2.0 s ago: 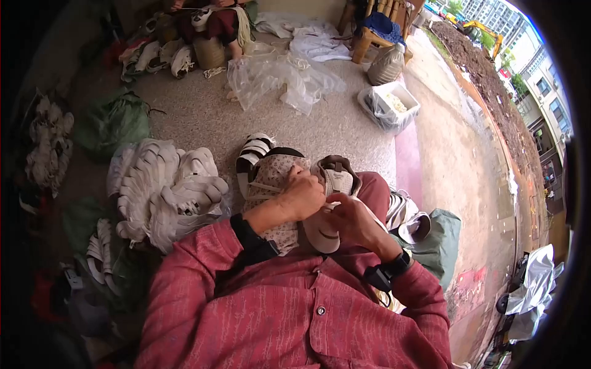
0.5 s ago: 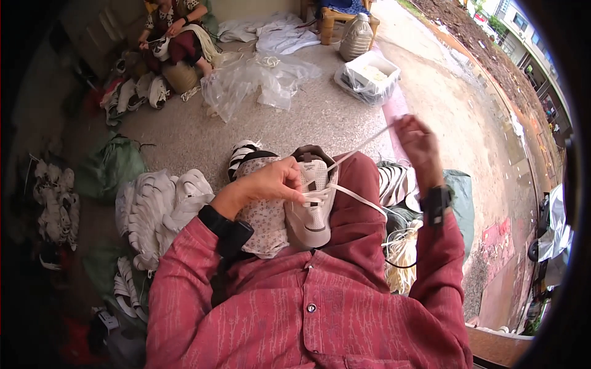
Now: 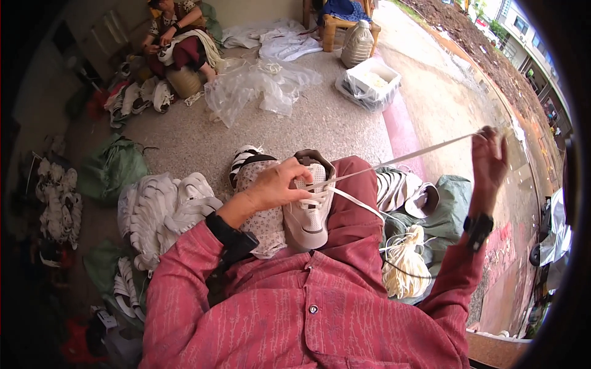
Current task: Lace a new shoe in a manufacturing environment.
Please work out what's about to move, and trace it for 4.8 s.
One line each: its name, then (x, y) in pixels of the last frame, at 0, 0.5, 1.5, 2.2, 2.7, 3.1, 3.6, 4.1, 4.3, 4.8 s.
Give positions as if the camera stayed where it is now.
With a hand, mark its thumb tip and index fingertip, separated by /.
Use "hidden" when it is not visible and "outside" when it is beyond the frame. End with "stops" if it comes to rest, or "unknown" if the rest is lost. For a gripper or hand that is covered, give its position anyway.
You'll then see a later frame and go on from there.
white sneaker with brown collar: (309, 202) (308, 203) (302, 204) (303, 201) (304, 202) (304, 202) (293, 205) (307, 201) (312, 201) (313, 199)
flat white shoelace: (333, 182) (296, 192) (335, 190) (312, 191) (310, 192) (308, 192) (298, 192) (320, 191) (293, 183) (286, 184)
left hand: (310, 198)/(309, 187) (192, 166)/(206, 167) (304, 162)/(302, 166) (313, 175)/(319, 164) (315, 175)/(313, 173) (316, 170)/(317, 169) (300, 179)/(313, 155) (300, 184)/(303, 177) (193, 142)/(200, 139) (255, 191)/(256, 192)
right hand: (504, 140)/(498, 135) (425, 172)/(413, 172) (481, 199)/(479, 188) (330, 189)/(330, 185) (324, 191)/(320, 185) (321, 185)/(320, 179) (313, 129)/(310, 133) (328, 147)/(325, 146) (323, 154)/(317, 157) (309, 172)/(312, 168)

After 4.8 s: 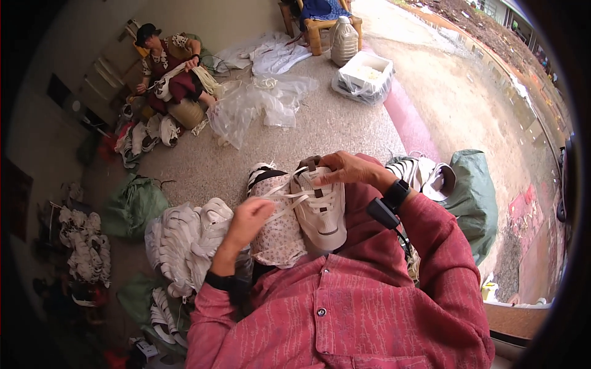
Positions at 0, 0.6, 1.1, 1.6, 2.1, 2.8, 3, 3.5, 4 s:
flat white shoelace: (297, 195) (282, 202) (297, 212) (313, 199) (312, 200) (314, 202) (314, 201) (315, 202) (312, 206)
left hand: (268, 206)/(270, 207) (123, 235)/(139, 252) (93, 298)/(122, 305) (311, 191)/(310, 189) (313, 193)/(309, 193) (314, 195)/(312, 193) (312, 194)/(310, 193) (316, 193)/(315, 191) (317, 195)/(309, 162)
right hand: (316, 179)/(319, 175) (313, 184)/(312, 174) (316, 194)/(315, 171) (319, 179)/(318, 181) (322, 176)/(318, 179) (328, 184)/(318, 179) (329, 184)/(318, 179) (331, 193)/(318, 180) (330, 193)/(320, 178)

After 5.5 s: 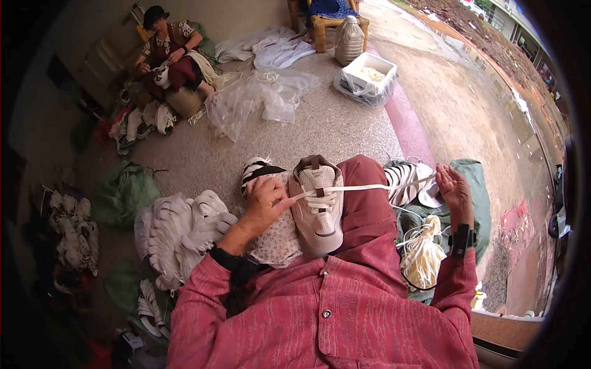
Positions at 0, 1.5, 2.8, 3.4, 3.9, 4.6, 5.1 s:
flat white shoelace: (325, 192) (322, 193) (326, 192) (340, 194) (333, 195) (329, 195) (335, 195)
left hand: (291, 201)/(281, 201) (291, 186)/(276, 184) (326, 176)/(328, 172) (329, 188)/(328, 182) (327, 189)/(327, 185) stops
right hand: (452, 167)/(445, 166) (403, 162)/(391, 166) (379, 171)/(373, 168) (456, 198)/(452, 196) (370, 182)/(365, 181) (341, 187)/(341, 188) (338, 188)/(337, 176)

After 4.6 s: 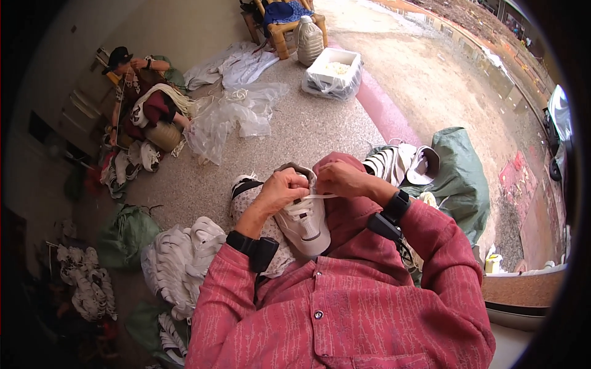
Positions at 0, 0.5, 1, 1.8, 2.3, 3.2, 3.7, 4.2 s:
flat white shoelace: (310, 198) (315, 197) (313, 199) (300, 204) (302, 203) (299, 199) stops
left hand: (306, 193)/(307, 189) (305, 194)/(305, 190) (287, 186)/(286, 183) (288, 188)/(289, 177) (304, 183)/(297, 179) (305, 169)/(297, 180) (276, 230)/(287, 232) (265, 202)/(275, 192)
right hand: (320, 188)/(320, 189) (317, 189)/(314, 179) (319, 191)/(313, 182) (451, 358)/outside (330, 188)/(318, 178) (322, 177)/(314, 170) (323, 188)/(319, 180) (325, 187)/(329, 181)

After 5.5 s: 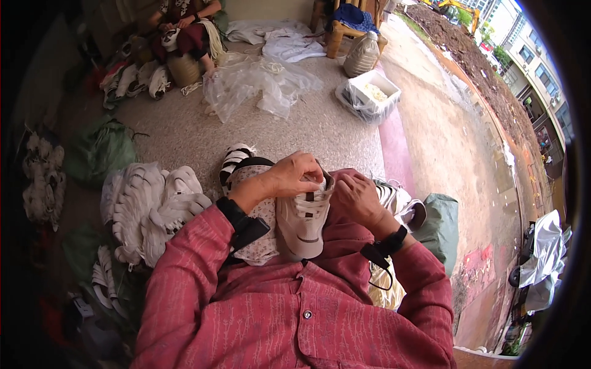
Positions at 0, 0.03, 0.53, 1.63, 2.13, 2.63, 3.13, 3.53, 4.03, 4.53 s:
flat white shoelace: (308, 201) (309, 201) (313, 199) (308, 198) (297, 193) (274, 191) (292, 197) (302, 201) (305, 202) (299, 204)
left hand: (316, 185)/(317, 178) (317, 186)/(318, 179) (318, 183)/(315, 177) (280, 188)/(275, 187) (238, 164)/(249, 163) (155, 162)/(167, 156) (255, 178)/(256, 181) (286, 196)/(279, 198) (288, 193)/(282, 197) (288, 192)/(290, 178)
right hand: (335, 197)/(335, 190) (334, 196)/(336, 190) (331, 199)/(333, 190) (342, 205)/(338, 190) (327, 210)/(344, 210) (311, 196)/(311, 192) (308, 186)/(305, 183) (306, 192)/(303, 188) stops

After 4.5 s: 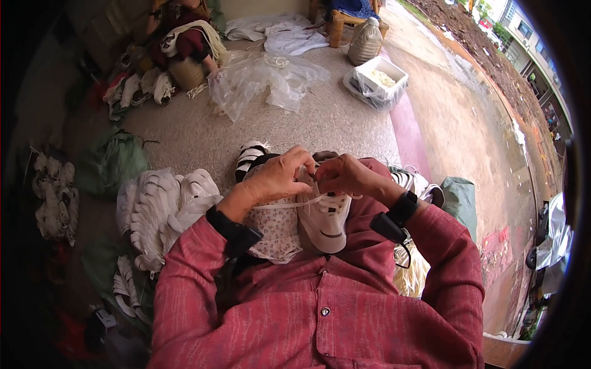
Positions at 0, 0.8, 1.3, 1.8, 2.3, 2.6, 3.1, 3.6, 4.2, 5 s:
flat white shoelace: (320, 198) (321, 200) (325, 192) (332, 178) (329, 180) (331, 183) (332, 187) (330, 191) stops
left hand: (308, 187)/(308, 173) (313, 196)/(313, 189) (324, 189)/(323, 190) (312, 199)/(304, 206) (311, 179)/(315, 171) (329, 178)/(329, 169) (332, 181)/(330, 171) (342, 178)/(334, 182) (344, 163)/(335, 171) (342, 169)/(337, 175)
right hand: (322, 188)/(320, 183) (329, 185)/(325, 180) (331, 156)/(326, 165) (419, 129)/(418, 129) (364, 167)/(360, 161) (361, 181)/(357, 181) (361, 176)/(356, 183) (362, 177)/(358, 186) (358, 176)/(353, 182) (357, 172)/(346, 175)

